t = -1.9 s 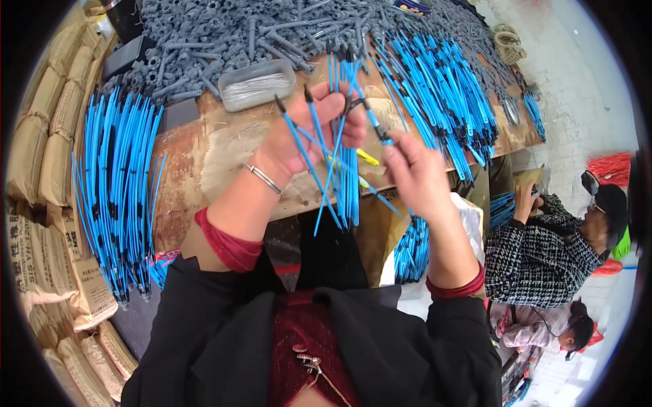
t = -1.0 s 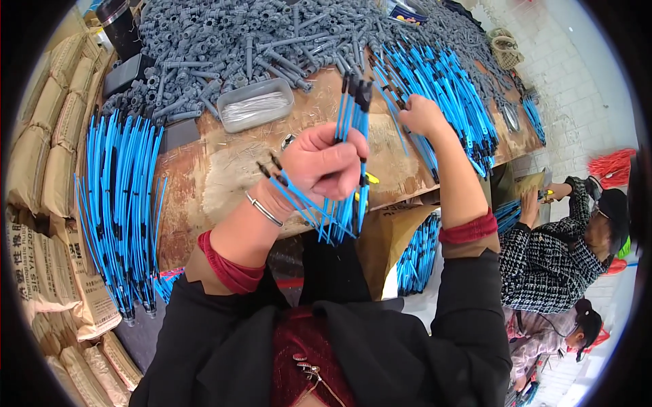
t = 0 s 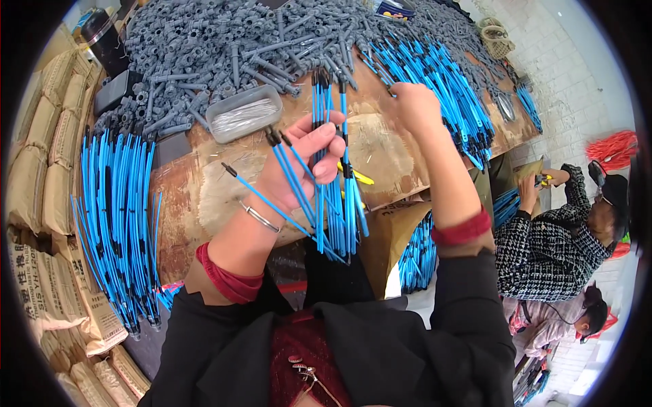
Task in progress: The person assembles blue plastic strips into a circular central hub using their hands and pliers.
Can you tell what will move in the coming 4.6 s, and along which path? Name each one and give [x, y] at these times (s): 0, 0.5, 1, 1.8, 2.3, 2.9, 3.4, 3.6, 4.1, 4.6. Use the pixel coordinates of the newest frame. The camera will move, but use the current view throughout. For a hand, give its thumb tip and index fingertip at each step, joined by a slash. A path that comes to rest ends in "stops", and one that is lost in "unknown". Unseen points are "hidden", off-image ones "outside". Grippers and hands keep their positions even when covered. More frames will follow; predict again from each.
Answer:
bundle of blue plastic ribs with black joints: [328, 173] [330, 170] [329, 179] [328, 180] [334, 169] [336, 187] [333, 172] [332, 161] [334, 177] [354, 269]
blue plastic rib with black joints: hidden hidden [429, 100] [339, 148] hidden hidden hidden hidden hidden hidden
blue plastic rib with black joints: hidden hidden hidden hidden [431, 65] [362, 145] hidden hidden hidden hidden
blue plastic rib with black joints: hidden hidden hidden hidden hidden hidden hidden hidden [456, 54] [401, 215]
left hand: [321, 128]/[333, 120] [329, 129]/[340, 121] [328, 130]/[340, 126] [315, 132]/[322, 120] [325, 133]/[337, 128] [316, 132]/[334, 126] [321, 137]/[330, 112] [323, 137]/[328, 109] [321, 135]/[327, 125] [365, 253]/[374, 224]
right hand: [388, 103]/[392, 101] [390, 98]/[392, 86] [430, 102]/[426, 96] [357, 160]/[353, 146] [429, 69]/[434, 68] [369, 166]/[371, 152] [417, 85]/[422, 79] [414, 76]/[422, 76] [476, 83]/[474, 82] [403, 258]/[393, 245]

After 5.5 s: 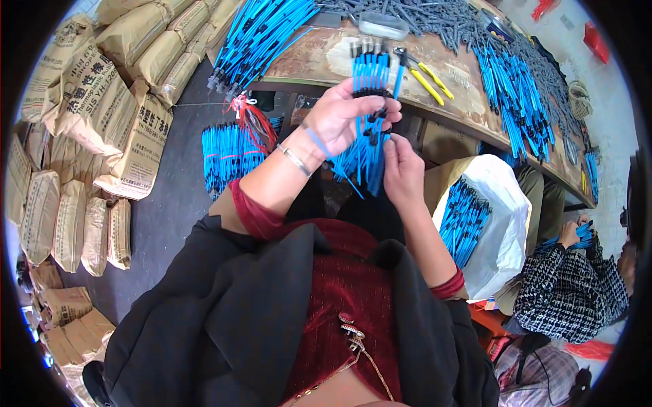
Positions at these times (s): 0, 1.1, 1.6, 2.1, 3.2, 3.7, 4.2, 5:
bundle of blue plastic ribs with black joints: [369, 117] [355, 126] [352, 91] [350, 87] stops
thin metal wire: hidden hidden hidden [374, 27] [379, 66] [374, 55] stops
left hand: [378, 98]/[386, 87] [370, 110]/[375, 107] [358, 93]/[366, 90] [358, 88]/[366, 82] stops
right hand: [390, 139]/[390, 133] [354, 73]/[348, 57] [383, 25]/[384, 19] [383, 28]/[385, 27] [390, 67]/[390, 62] [388, 64]/[381, 53] [387, 62]/[381, 52] [384, 59]/[377, 52]

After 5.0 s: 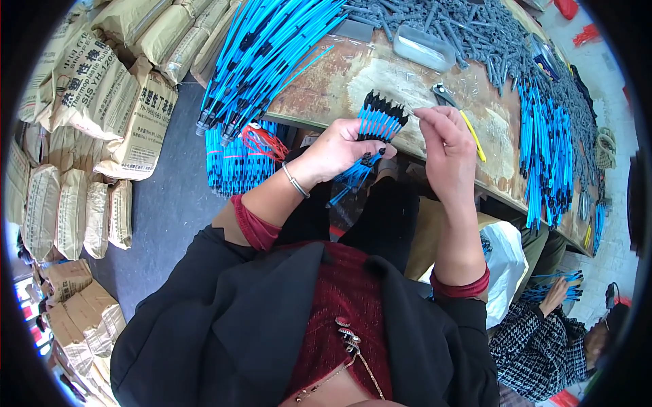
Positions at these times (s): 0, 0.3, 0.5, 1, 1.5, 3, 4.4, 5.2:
bundle of blue plastic ribs with black joints: [374, 137] [377, 135] [377, 136] [377, 136] [377, 137] [384, 150] [377, 142] [383, 147]
thin metal wire: [410, 111] [406, 110] [403, 109] [401, 109] [401, 110] [405, 152] hidden hidden
left hand: [381, 148]/[394, 137] [384, 148]/[395, 138] [384, 150]/[396, 138] [385, 148]/[396, 138] [383, 147]/[396, 140] [382, 164]/[397, 156] [385, 153]/[397, 147] [388, 162]/[402, 154]
right hand: [424, 123]/[418, 113] [424, 119]/[418, 111] [419, 119]/[413, 111] [416, 118]/[411, 108] [418, 117]/[413, 110] [456, 49]/[457, 41] [385, 207]/[383, 204] [454, 158]/[457, 156]

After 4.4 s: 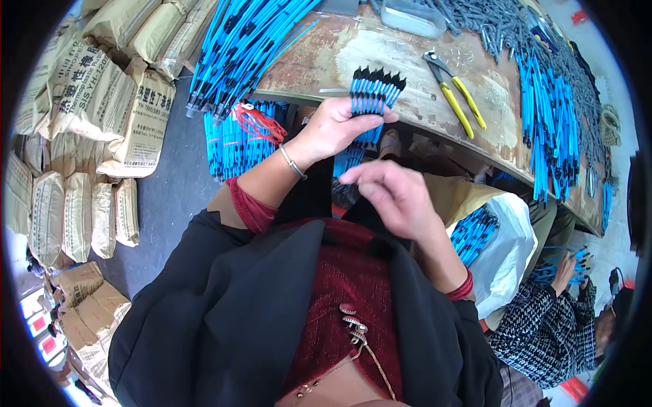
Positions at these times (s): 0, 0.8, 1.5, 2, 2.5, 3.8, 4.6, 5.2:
thin metal wire: hidden [410, 113] [402, 116] [373, 109] [366, 105] stops
left hand: [378, 121]/[390, 113] [381, 129]/[396, 120] [384, 130]/[399, 121] [383, 129]/[396, 122] [379, 126]/[392, 122] [380, 125]/[394, 118] [383, 130]/[396, 124] [384, 131]/[397, 127]
right hand: [378, 172]/[376, 169] [448, 119]/[451, 115] [443, 111]/[445, 106] [437, 103]/[439, 96] [436, 101]/[438, 91] [423, 95]/[415, 81] [407, 108]/[405, 86] [406, 107]/[403, 85]

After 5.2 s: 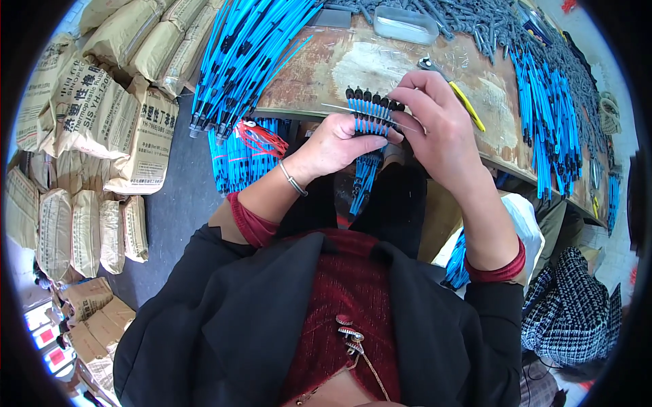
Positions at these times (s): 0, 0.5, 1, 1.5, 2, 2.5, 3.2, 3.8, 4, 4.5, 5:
bundle of blue plastic ribs with black joints: [371, 122] [367, 133] [370, 129] [376, 127] [373, 126] [387, 127] [368, 129] [372, 124] [382, 119] [385, 111] [375, 99]
thin metal wire: [367, 115] [370, 125] [366, 124] [374, 126] [368, 120] [382, 121] [354, 119] [354, 112] [371, 106] [381, 97] [377, 49]
left hand: [382, 142]/[394, 137] [380, 146]/[393, 141] [382, 149]/[397, 142] [384, 147]/[395, 141] [386, 147]/[396, 140] [390, 146]/[402, 139] [383, 148]/[396, 140] [383, 143]/[394, 133] [391, 138]/[402, 130] [392, 134]/[402, 127] [391, 94]/[398, 84]
right hand: [401, 118]/[396, 97] [401, 124]/[397, 105] [397, 123]/[388, 98] [402, 119]/[398, 98] [395, 116]/[390, 97] [401, 121]/[393, 100] [389, 114]/[383, 94] [419, 102]/[420, 81] [433, 113]/[436, 101] [422, 112]/[423, 103] [493, 104]/[496, 84]

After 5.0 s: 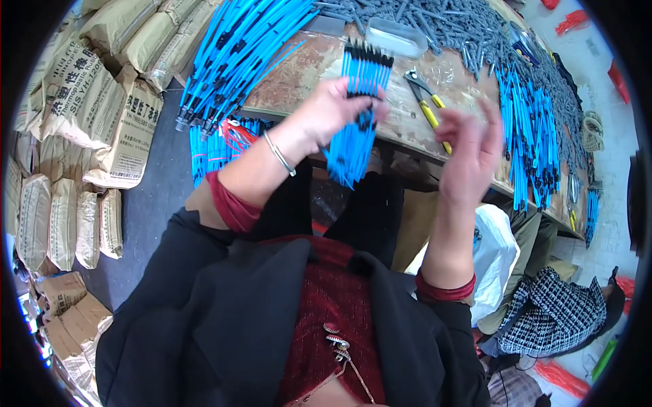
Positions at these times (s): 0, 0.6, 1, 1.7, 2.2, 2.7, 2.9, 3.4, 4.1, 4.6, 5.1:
bundle of blue plastic ribs with black joints: [360, 107] [359, 87] [359, 88] [338, 170] [342, 163] [350, 167] [351, 168] [360, 167] [358, 167] [357, 168] [354, 163]
thin metal wire: hidden hidden hidden [313, 225] [339, 218] [345, 231] [347, 232] [354, 225] [351, 223] [349, 224] [343, 216]
thin metal wire: [367, 59] [370, 10] [367, 20] [328, 184] [362, 180] [371, 192] [372, 197] [383, 189] [380, 186] [379, 187] [369, 181]
thin metal wire: hidden hidden hidden hidden hidden [394, 40] [393, 40] [410, 117] [404, 122] [406, 123] [397, 111]
left hand: [376, 103]/[384, 93] [380, 67]/[387, 55] [374, 82]/[387, 69] [343, 176]/[362, 166] [345, 191]/[366, 175] [342, 192]/[360, 181] [342, 198]/[360, 184] [352, 191]/[369, 180] [347, 190]/[353, 184] [342, 191]/[354, 182] [351, 189]/[368, 177]
right hand: [474, 117]/[478, 98] [330, 161]/[390, 68] [369, 192]/[429, 113] [459, 152]/[469, 134] [448, 3]/outside [406, 43]/[406, 41] [408, 41]/[409, 40] [422, 127]/[420, 119] [421, 134]/[416, 123] [424, 134]/[418, 125] [413, 120]/[407, 112]

